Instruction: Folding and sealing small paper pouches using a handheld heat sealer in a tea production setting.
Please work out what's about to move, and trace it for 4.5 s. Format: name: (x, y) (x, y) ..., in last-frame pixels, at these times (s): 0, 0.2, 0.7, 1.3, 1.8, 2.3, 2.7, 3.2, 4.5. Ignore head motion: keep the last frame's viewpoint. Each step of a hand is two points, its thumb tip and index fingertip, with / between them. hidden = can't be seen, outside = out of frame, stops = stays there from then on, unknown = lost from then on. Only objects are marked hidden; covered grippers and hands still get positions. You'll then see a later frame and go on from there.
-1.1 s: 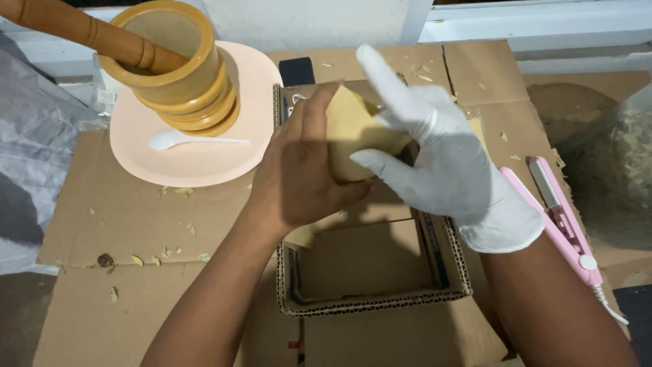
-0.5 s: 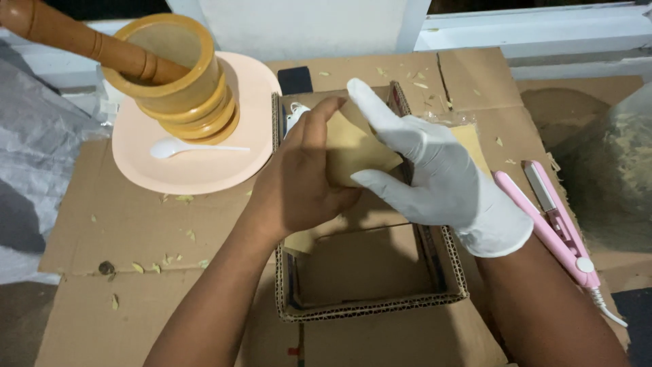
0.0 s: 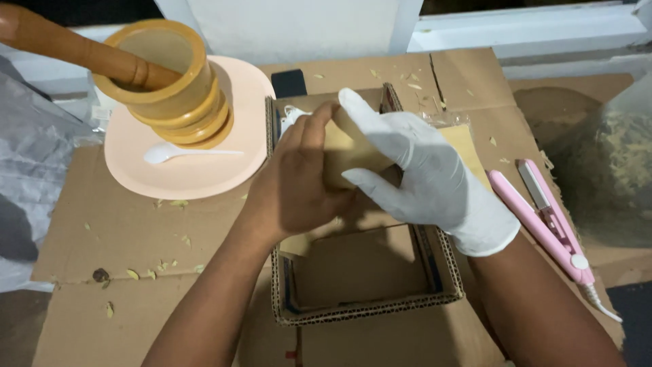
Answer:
tan kraft paper pouch: (352, 151) (353, 157) (350, 149) (351, 140) (351, 144) (350, 147) (346, 154) (346, 151) (342, 159)
left hand: (350, 189)/(335, 104) (345, 192)/(335, 107) (353, 192)/(335, 100) (338, 192)/(337, 108) (345, 191)/(338, 109) (349, 202)/(342, 108) (359, 198)/(337, 107) (359, 194)/(333, 111) (361, 195)/(328, 127)
right hand: (352, 172)/(352, 101) (353, 178)/(350, 114) (360, 165)/(357, 119) (365, 151)/(362, 97) (365, 152)/(365, 93) (367, 150)/(367, 95) (349, 170)/(350, 101) (355, 170)/(361, 109) (375, 144)/(369, 74)

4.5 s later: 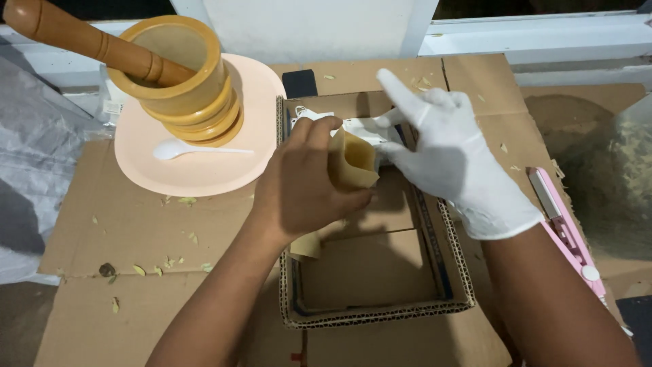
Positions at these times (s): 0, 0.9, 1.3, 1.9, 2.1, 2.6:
white filled tea bag: (371, 133) (379, 121) (391, 110) (392, 124) (390, 125) (381, 129)
left hand: (371, 198)/(339, 129) (367, 198)/(338, 145) (370, 200)/(339, 141) (367, 203)/(337, 147) (367, 203)/(338, 143) (369, 205)/(340, 141)
right hand: (386, 147)/(383, 76) (422, 111)/(411, 103) (425, 117)/(422, 86) (392, 132)/(403, 96) (391, 128)/(400, 98) (378, 138)/(388, 111)

